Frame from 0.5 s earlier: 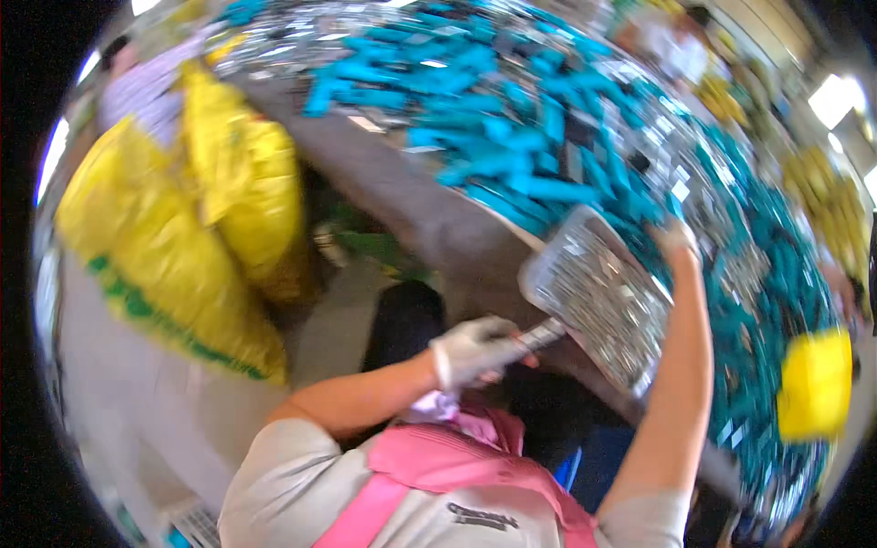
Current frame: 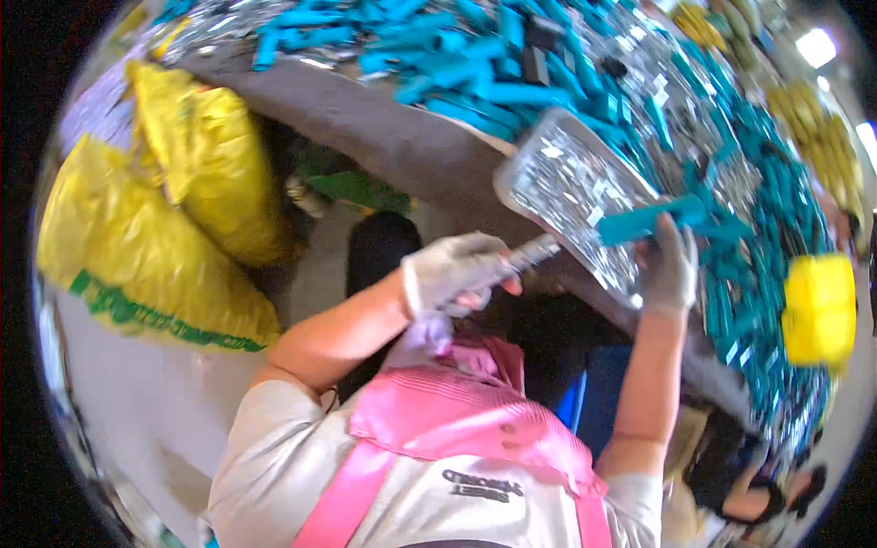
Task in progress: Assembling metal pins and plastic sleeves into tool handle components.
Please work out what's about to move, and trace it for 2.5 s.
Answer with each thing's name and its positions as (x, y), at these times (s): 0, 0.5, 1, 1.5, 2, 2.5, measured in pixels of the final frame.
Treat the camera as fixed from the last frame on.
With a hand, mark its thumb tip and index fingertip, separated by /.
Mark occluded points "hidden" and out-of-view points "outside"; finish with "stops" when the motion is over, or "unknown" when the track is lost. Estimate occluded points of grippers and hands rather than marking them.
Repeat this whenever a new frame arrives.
teal plastic sleeve: (650, 221) (581, 301) (545, 329) (521, 334) (521, 295) (530, 291)
silver metal tube insert: (526, 256) (510, 317) (489, 331) (535, 335) (527, 294) hidden
left hand: (502, 265)/(510, 261) (522, 311)/(535, 303) (525, 312)/(528, 321) (526, 320)/(527, 329) (503, 287)/(516, 297) (514, 288)/(530, 293)
right hand: (663, 214)/(659, 207) (587, 301)/(586, 280) (590, 297)/(566, 318) (569, 292)/(544, 303) (609, 225)/(607, 217) (556, 308)/(555, 297)

